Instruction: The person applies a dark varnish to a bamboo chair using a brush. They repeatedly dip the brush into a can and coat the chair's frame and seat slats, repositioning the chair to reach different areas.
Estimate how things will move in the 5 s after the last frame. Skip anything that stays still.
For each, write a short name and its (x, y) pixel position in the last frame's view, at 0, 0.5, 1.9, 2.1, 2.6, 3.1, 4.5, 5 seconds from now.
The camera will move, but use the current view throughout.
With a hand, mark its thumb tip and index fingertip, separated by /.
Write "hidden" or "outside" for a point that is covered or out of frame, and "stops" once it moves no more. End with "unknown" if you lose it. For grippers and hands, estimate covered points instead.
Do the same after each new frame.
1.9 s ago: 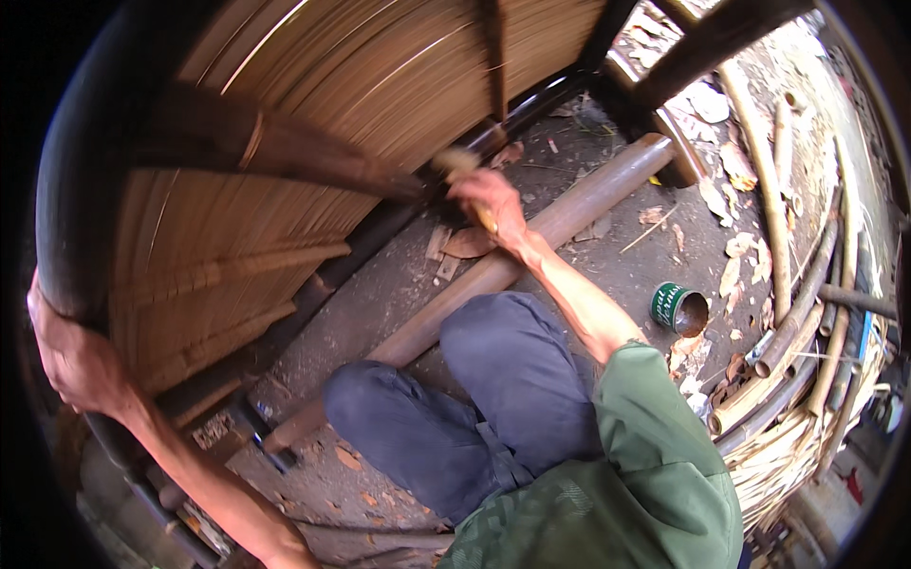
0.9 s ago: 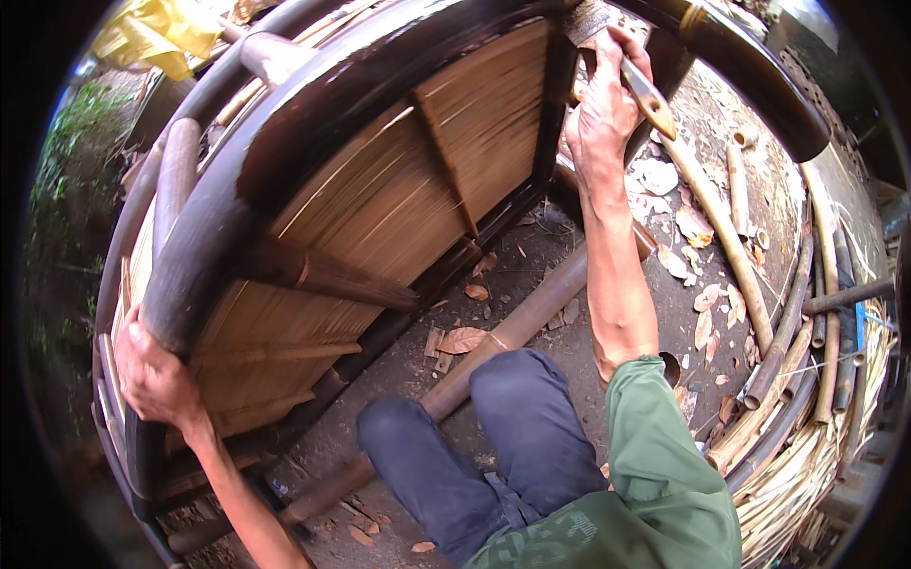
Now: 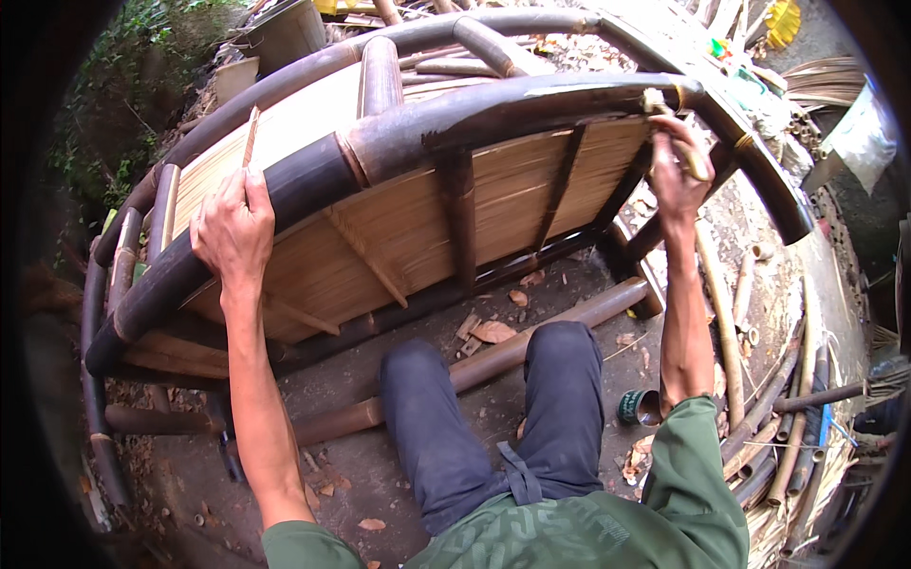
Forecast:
wooden-handled paintbrush: (673, 132) (672, 59) (653, 66) (704, 81) (762, 182) (856, 216) (619, 269) (606, 292)
left hand: (251, 172)/(242, 172) (256, 176)/(248, 176) (264, 180)/(259, 179) (255, 184)/(250, 181) (244, 186)/(242, 183) (244, 186)/(235, 183) (194, 196)/(195, 183) unknown
right hand: (654, 133)/(648, 120) (652, 54)/(650, 41) (636, 66)/(632, 56) (693, 75)/(685, 70) (761, 174)/(764, 164) (855, 207)/(852, 193) (624, 274)/(615, 264) (597, 289)/(600, 286)

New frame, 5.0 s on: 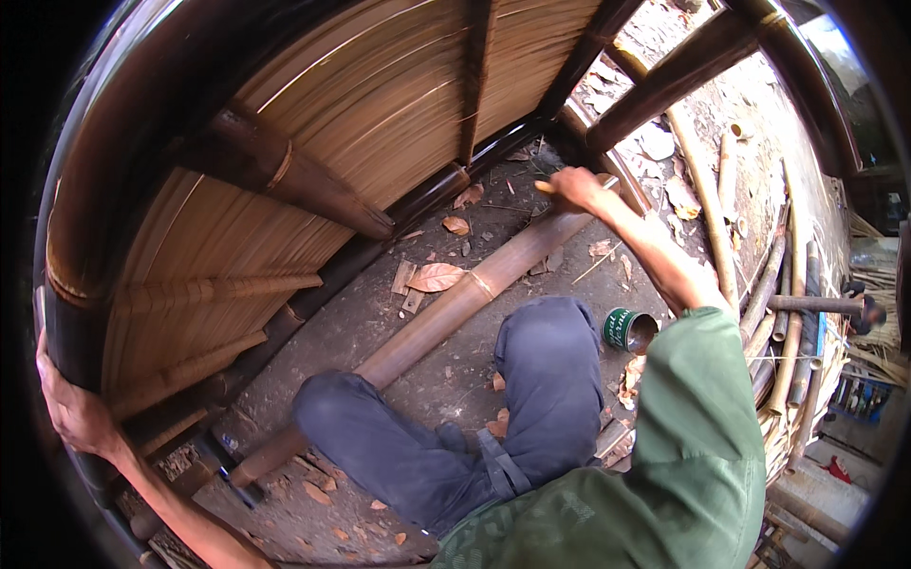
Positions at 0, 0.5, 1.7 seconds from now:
wooden-handled paintbrush: (564, 192) (489, 251) (639, 330)
right hand: (552, 191)/(554, 185) (480, 264)/(482, 250) (634, 329)/(637, 320)

